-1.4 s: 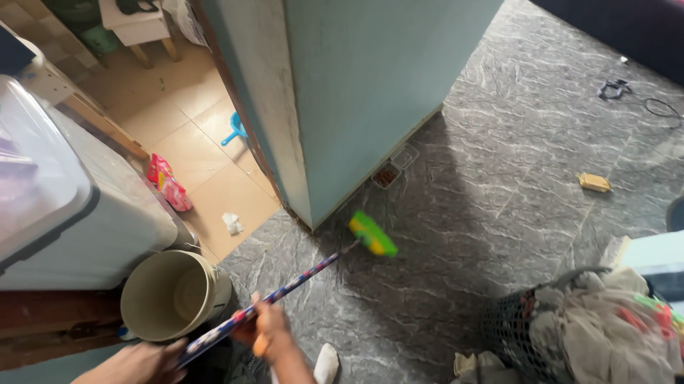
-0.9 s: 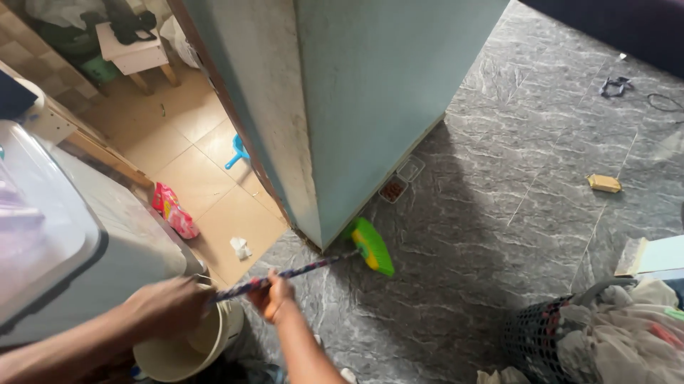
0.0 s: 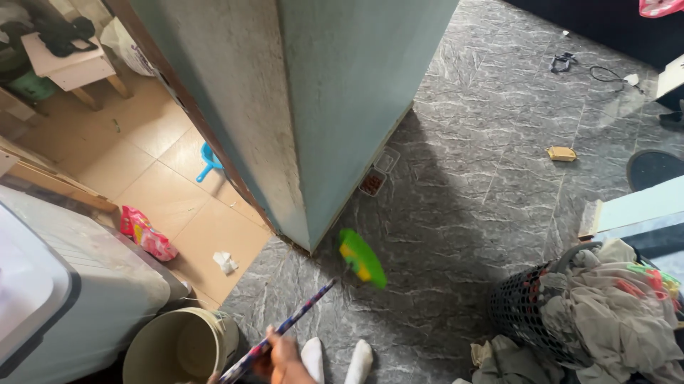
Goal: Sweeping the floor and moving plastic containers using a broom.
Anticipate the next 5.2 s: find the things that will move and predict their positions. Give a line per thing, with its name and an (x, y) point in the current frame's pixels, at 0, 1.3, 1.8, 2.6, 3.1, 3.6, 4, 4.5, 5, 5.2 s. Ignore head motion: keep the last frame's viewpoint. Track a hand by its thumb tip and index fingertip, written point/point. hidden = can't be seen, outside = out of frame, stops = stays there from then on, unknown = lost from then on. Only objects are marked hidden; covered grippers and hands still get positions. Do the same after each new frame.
green and yellow broom with floral handle: (303, 309) (411, 325) outside (371, 343) (296, 370) (390, 315) (383, 305) (314, 337) (400, 287) (414, 282)
right hand: (269, 322)/(266, 337) (392, 349)/(397, 343) outside (343, 339)/(357, 326) (254, 363)/(253, 359) (354, 313)/(352, 310) (345, 305)/(348, 298) (267, 343)/(275, 335) (371, 291)/(367, 296) (387, 293)/(383, 298)

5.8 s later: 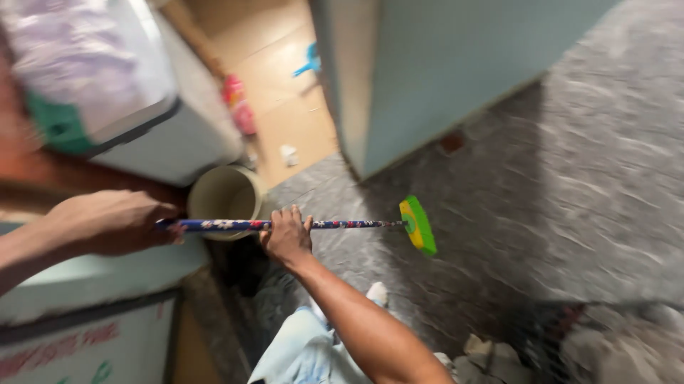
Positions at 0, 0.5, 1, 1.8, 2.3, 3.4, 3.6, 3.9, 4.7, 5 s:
green and yellow broom with floral handle: (326, 224) (375, 226) (435, 232) (299, 215) (415, 207) (390, 243) (444, 251) (471, 248) (316, 241) (389, 231)
left hand: (186, 238)/(180, 234) (272, 258)/(262, 254) (337, 258)/(322, 255) (177, 249)/(150, 254) (335, 253)/(316, 246) unknown
right hand: (266, 232)/(277, 221) (332, 238)/(339, 228) (372, 249)/(382, 239) (254, 231)/(255, 220) (374, 225)/(374, 218) (327, 253)/(334, 260) (387, 261)/(389, 261) (427, 264)/(431, 253) (282, 242)/(285, 237) (355, 239)/(358, 232)

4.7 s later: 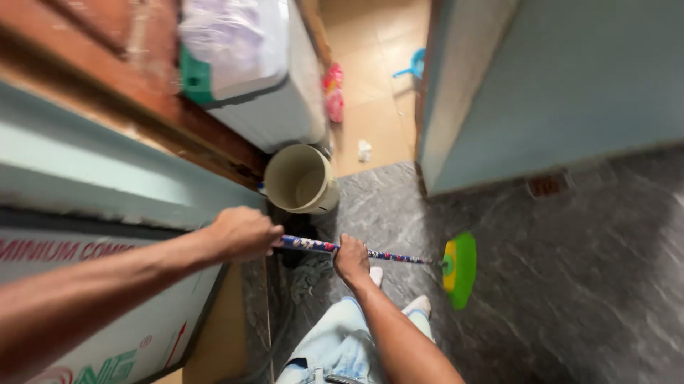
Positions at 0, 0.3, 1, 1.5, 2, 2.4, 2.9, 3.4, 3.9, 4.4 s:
green and yellow broom with floral handle: (376, 255) (452, 267) (463, 268) (414, 259) (489, 288) (529, 296) (382, 247) (452, 241) (542, 279) (436, 293)
left hand: (272, 251)/(272, 243) (353, 276)/(346, 266) (355, 259)/(350, 244) (318, 247)/(316, 236) (386, 306)/(381, 289) (391, 294)/(375, 296) (219, 271)/(201, 265) (342, 247)/(326, 239) (434, 286)/(418, 286) (320, 269)/(316, 246)
right hand: (340, 245)/(344, 242) (409, 264)/(414, 258) (408, 257)/(412, 253) (371, 244)/(374, 241) (433, 281)/(438, 277) (459, 278)/(466, 273) (329, 247)/(329, 236) (398, 235)/(402, 228) (483, 275)/(492, 269) (398, 291)/(401, 288)

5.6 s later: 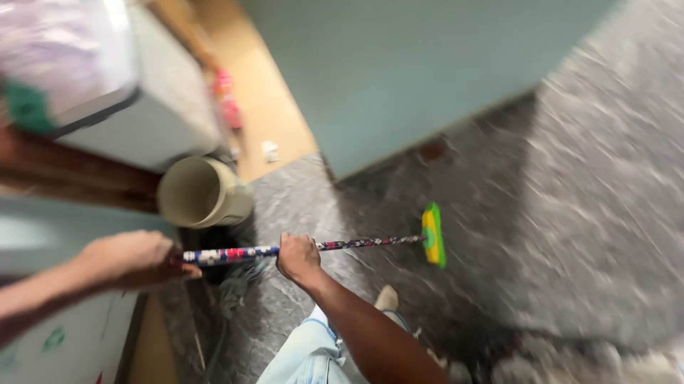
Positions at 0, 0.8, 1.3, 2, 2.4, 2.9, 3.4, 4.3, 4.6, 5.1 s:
green and yellow broom with floral handle: (331, 245) (364, 220) (440, 230) (309, 204) (367, 195) (468, 208) (538, 159) outside (638, 195) (630, 196)
left hand: (199, 275)/(172, 273) (272, 237)/(252, 234) (349, 247)/(328, 245) (166, 250)/(137, 256) (269, 207)/(240, 215) (386, 230)/(374, 229) (520, 131)/(517, 129) outside (602, 169)/(606, 146) (534, 173)/(538, 147)
right hand: (286, 249)/(287, 246) (330, 229)/(329, 223) (393, 239)/(393, 234) (262, 214)/(262, 211) (324, 203)/(322, 196) (428, 223)/(424, 216) (511, 173)/(505, 169) (644, 160)/(640, 154) (608, 187)/(598, 187) (583, 184)/(578, 188)

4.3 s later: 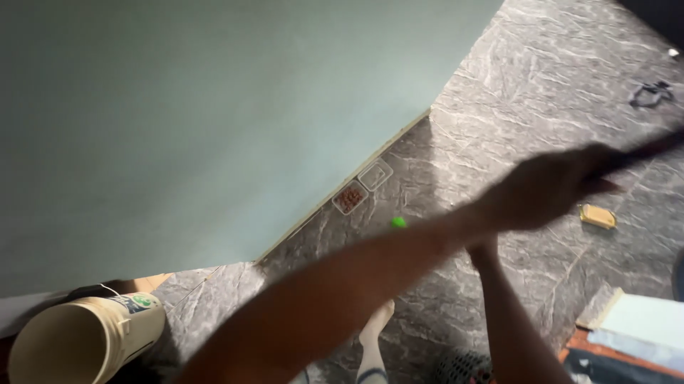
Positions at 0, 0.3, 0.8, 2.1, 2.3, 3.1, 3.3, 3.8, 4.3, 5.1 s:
green and yellow broom with floral handle: (631, 158) (477, 241) (469, 245) (434, 202) (425, 181) (388, 172) (384, 166) (374, 161) (375, 161) (375, 176)
clear plastic container with brown food: (349, 197) (349, 197) (349, 197) (349, 197) (349, 197) (349, 197) (349, 197) (317, 186) (320, 187) (276, 232)
left hand: (601, 190)/(604, 164) (428, 247)/(426, 220) (383, 246)/(382, 215) (328, 211)/(328, 215) (337, 205)/(337, 205) (379, 192)/(380, 197) (363, 192)/(363, 194) (316, 196)/(305, 198) (311, 203)/(310, 203) (261, 250)/(263, 250)
right hand: (465, 218)/(463, 210) (452, 239)/(446, 238) (431, 242)/(430, 243) (443, 183)/(438, 196) (448, 148)/(441, 167) (386, 151)/(382, 160) (375, 161)/(376, 170) (365, 157)/(367, 166) (365, 159)/(366, 167) (370, 166)/(370, 174)

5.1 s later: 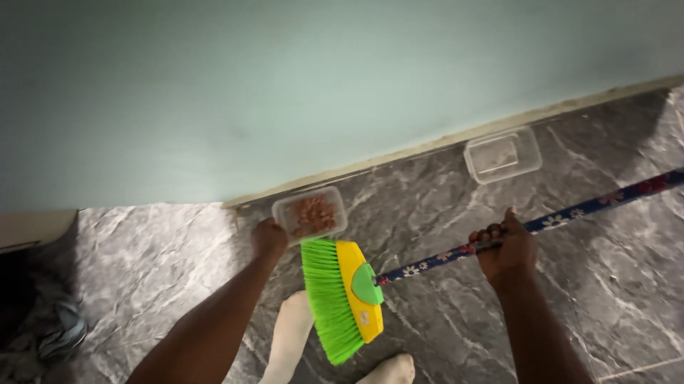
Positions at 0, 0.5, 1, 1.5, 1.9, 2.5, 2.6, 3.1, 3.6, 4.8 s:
green and yellow broom with floral handle: (513, 234) (511, 231) (511, 238) (501, 248) (495, 240) (529, 226) (533, 219) (549, 211) (559, 219) (408, 279)
clear plastic container with brown food: (310, 214) (287, 205) (285, 205) (297, 203) (253, 236) stops
clear empty-looking plastic container: (502, 155) (502, 155) (502, 155) (502, 155) (502, 155) (502, 155) (502, 155) (522, 139) (515, 145) (166, 229)
left hand: (279, 227)/(281, 229) (258, 218)/(261, 218) (269, 206)/(255, 200) (288, 193)/(274, 198) (290, 197)/(274, 188) (423, 183)/(416, 196) (430, 171)/(422, 187) (442, 155)/(440, 164) (433, 160)/(435, 160) (242, 228)/(246, 234)
right hand: (513, 209)/(504, 224) (518, 204)/(509, 221) (510, 216)/(504, 230) (529, 213)/(521, 231) (514, 206)/(504, 228) (517, 208)/(508, 228) (519, 203)/(510, 223) (534, 193)/(526, 215) (546, 201)/(535, 223) (428, 249)/(411, 269)

